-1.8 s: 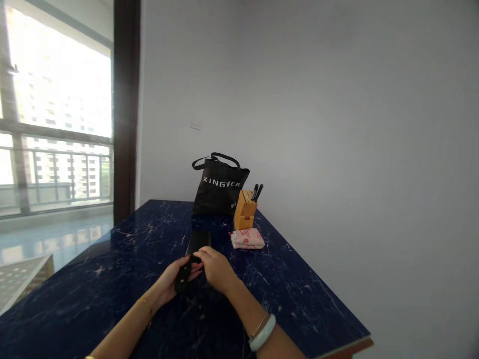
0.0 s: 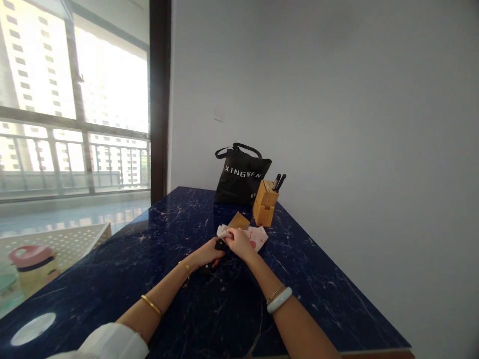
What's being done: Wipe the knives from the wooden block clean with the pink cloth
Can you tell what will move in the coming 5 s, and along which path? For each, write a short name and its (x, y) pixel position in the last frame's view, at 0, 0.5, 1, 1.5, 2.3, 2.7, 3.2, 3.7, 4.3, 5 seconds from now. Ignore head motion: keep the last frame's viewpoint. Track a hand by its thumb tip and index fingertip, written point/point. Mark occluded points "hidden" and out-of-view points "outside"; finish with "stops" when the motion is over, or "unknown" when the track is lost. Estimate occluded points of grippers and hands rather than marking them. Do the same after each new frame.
left hand: (225, 254)/(226, 250) (222, 256)/(224, 250) (222, 256)/(224, 251) (221, 256)/(226, 249) (221, 256)/(223, 251) (221, 255)/(220, 256) (220, 256)/(222, 251) (220, 255)/(220, 254) (221, 256)/(223, 254) (219, 256)/(219, 257)
right hand: (226, 237)/(225, 237) (237, 223)/(236, 220) (229, 232)/(227, 230) (224, 237)/(220, 235) (239, 223)/(237, 222) (227, 241)/(226, 239) (243, 230)/(243, 227) (238, 240)/(236, 236) (227, 229)/(226, 226) (223, 230)/(222, 227)

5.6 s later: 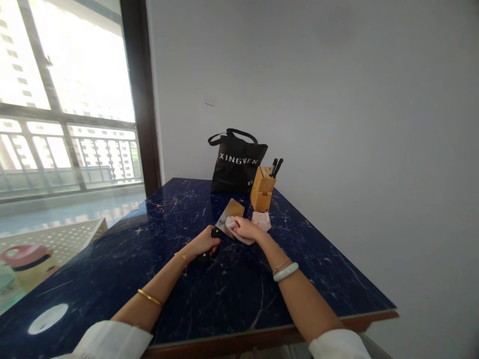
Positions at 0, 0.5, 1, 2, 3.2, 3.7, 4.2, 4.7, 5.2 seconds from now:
pink patterned cloth: (251, 226) (262, 218) (253, 224) (250, 225) (256, 219) (248, 219) (256, 220) stops
right hand: (234, 228)/(232, 225) (241, 214)/(241, 211) (221, 224)/(218, 222) (221, 225)/(218, 221) (228, 209)/(228, 207) (225, 149)/(226, 139) (233, 206)/(233, 205) (223, 228)/(221, 227) (223, 218)/(222, 218)

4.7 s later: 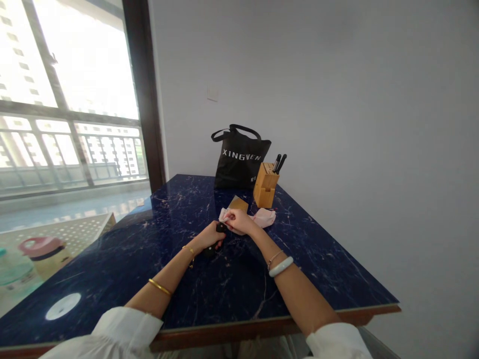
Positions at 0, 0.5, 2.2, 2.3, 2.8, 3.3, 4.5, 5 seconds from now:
black-handled steel cleaver: (231, 217) (231, 220) (228, 220) (229, 220) (231, 222) (231, 217) (229, 207) (222, 205)
pink patterned cloth: (254, 219) (257, 218) (262, 214) (266, 214) (266, 212) (252, 218) (256, 219) (248, 218)
left hand: (225, 236)/(225, 236) (227, 238)/(226, 235) (224, 237)/(224, 231) (224, 238)/(224, 230) (223, 239)/(224, 231) (223, 238)/(224, 237) (236, 234)/(231, 236) (230, 224)/(224, 232)
right hand: (226, 223)/(224, 222) (227, 214)/(225, 213) (243, 207)/(242, 208) (246, 202)/(245, 203) (237, 196)/(238, 196) (228, 224)/(224, 221) (232, 208)/(236, 203) (237, 208)/(241, 207)

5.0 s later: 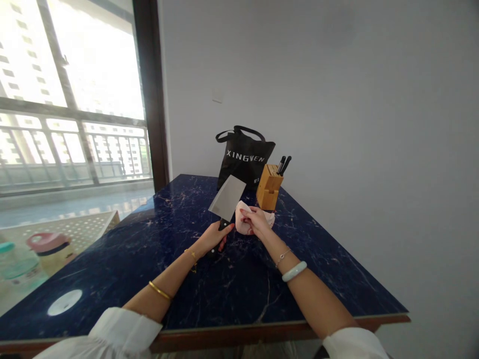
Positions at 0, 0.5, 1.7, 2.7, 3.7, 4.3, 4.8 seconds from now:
pink patterned cloth: (252, 219) (257, 222) (245, 216) (253, 222) (253, 209) (250, 216) (251, 217)
right hand: (240, 209)/(245, 208) (228, 219)/(224, 218) (216, 207)/(214, 205) (229, 220)/(225, 218) (245, 184)/(244, 184) (219, 210)/(218, 208) (219, 208)/(217, 206)

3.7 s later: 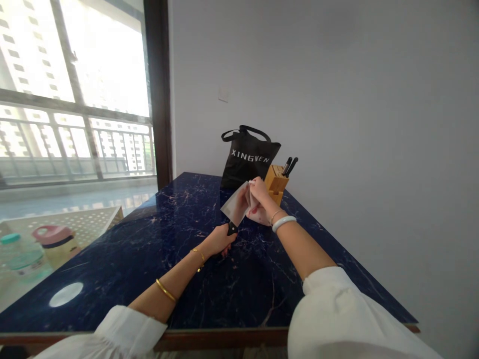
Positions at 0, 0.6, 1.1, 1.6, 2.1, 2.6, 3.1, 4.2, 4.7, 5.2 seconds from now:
black-handled steel cleaver: (236, 210) (234, 204) (236, 203) (231, 210) (229, 207) (232, 211) (230, 208) (224, 213) stops
pink patterned cloth: (257, 209) (255, 217) (255, 217) (252, 219) (257, 221) (253, 217) (256, 219) (252, 227) (248, 228) (246, 229)
left hand: (237, 234)/(233, 236) (235, 233)/(232, 237) (236, 233)/(232, 239) (236, 233)/(230, 243) (234, 232)/(230, 238) (236, 235)/(232, 238) (237, 235)/(230, 242) (210, 208)/(224, 220) (209, 209)/(219, 220) (218, 215)/(225, 218)
right hand: (250, 183)/(249, 184) (223, 209)/(223, 207) (223, 207)/(221, 205) (239, 198)/(238, 197) (232, 219)/(230, 218) (245, 192)/(243, 191) (229, 217)/(228, 214) (222, 221)/(220, 220) (216, 231)/(213, 228) (230, 221)/(227, 220)

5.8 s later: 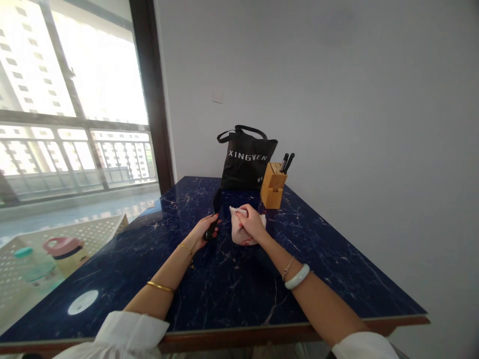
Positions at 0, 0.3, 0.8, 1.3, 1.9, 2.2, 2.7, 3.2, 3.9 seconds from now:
black-handled steel cleaver: (216, 210) (220, 213) (227, 216) (227, 214) (226, 216) (226, 216) (228, 214) (230, 216) (221, 213)
pink patterned cloth: (245, 228) (246, 229) (249, 228) (249, 228) (251, 228) (249, 225) (249, 226) (249, 228) (233, 242)
left hand: (219, 216)/(218, 215) (223, 222)/(225, 218) (226, 228)/(230, 223) (225, 225)/(226, 221) (213, 209)/(222, 218) (217, 209)/(229, 213) (206, 208)/(227, 210) (205, 209)/(225, 211) (217, 215)/(215, 204)
right hand: (240, 212)/(239, 210) (228, 220)/(227, 217) (227, 221)/(225, 219) (227, 222)/(226, 220) (221, 226)/(219, 224) (226, 216)/(224, 213) (220, 216)/(221, 216) (212, 227)/(214, 231) (220, 230)/(218, 230)

